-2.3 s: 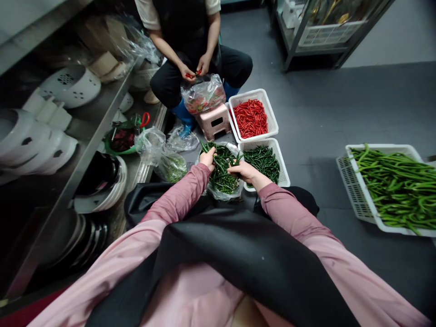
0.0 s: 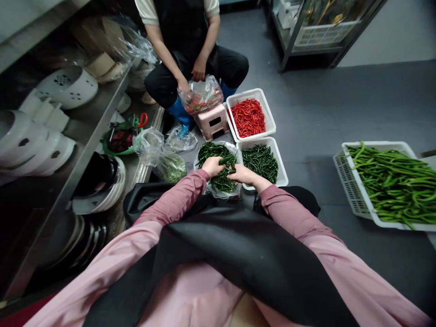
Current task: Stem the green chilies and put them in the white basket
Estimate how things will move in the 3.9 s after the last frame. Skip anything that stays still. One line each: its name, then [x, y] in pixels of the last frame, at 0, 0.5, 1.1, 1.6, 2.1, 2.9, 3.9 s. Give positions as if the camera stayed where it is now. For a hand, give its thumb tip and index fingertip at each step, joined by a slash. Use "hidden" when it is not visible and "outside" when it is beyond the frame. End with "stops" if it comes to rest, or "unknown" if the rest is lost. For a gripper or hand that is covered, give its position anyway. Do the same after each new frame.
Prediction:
left hand: [228, 164]/[224, 163] [222, 150]/[220, 158] [223, 153]/[220, 163] [233, 173]/[231, 172] [230, 168]/[227, 171] [235, 173]/[230, 176] [216, 157]/[217, 165]
right hand: [228, 177]/[229, 173] [224, 171]/[225, 170] [226, 173]/[227, 167] [231, 164]/[232, 163] [235, 157]/[234, 155] [234, 162]/[232, 157] [230, 165]/[230, 164]

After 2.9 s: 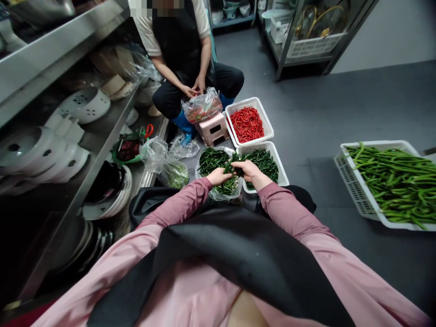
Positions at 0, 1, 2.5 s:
left hand: [234, 175]/[230, 179] [216, 162]/[217, 170] [231, 159]/[231, 163]

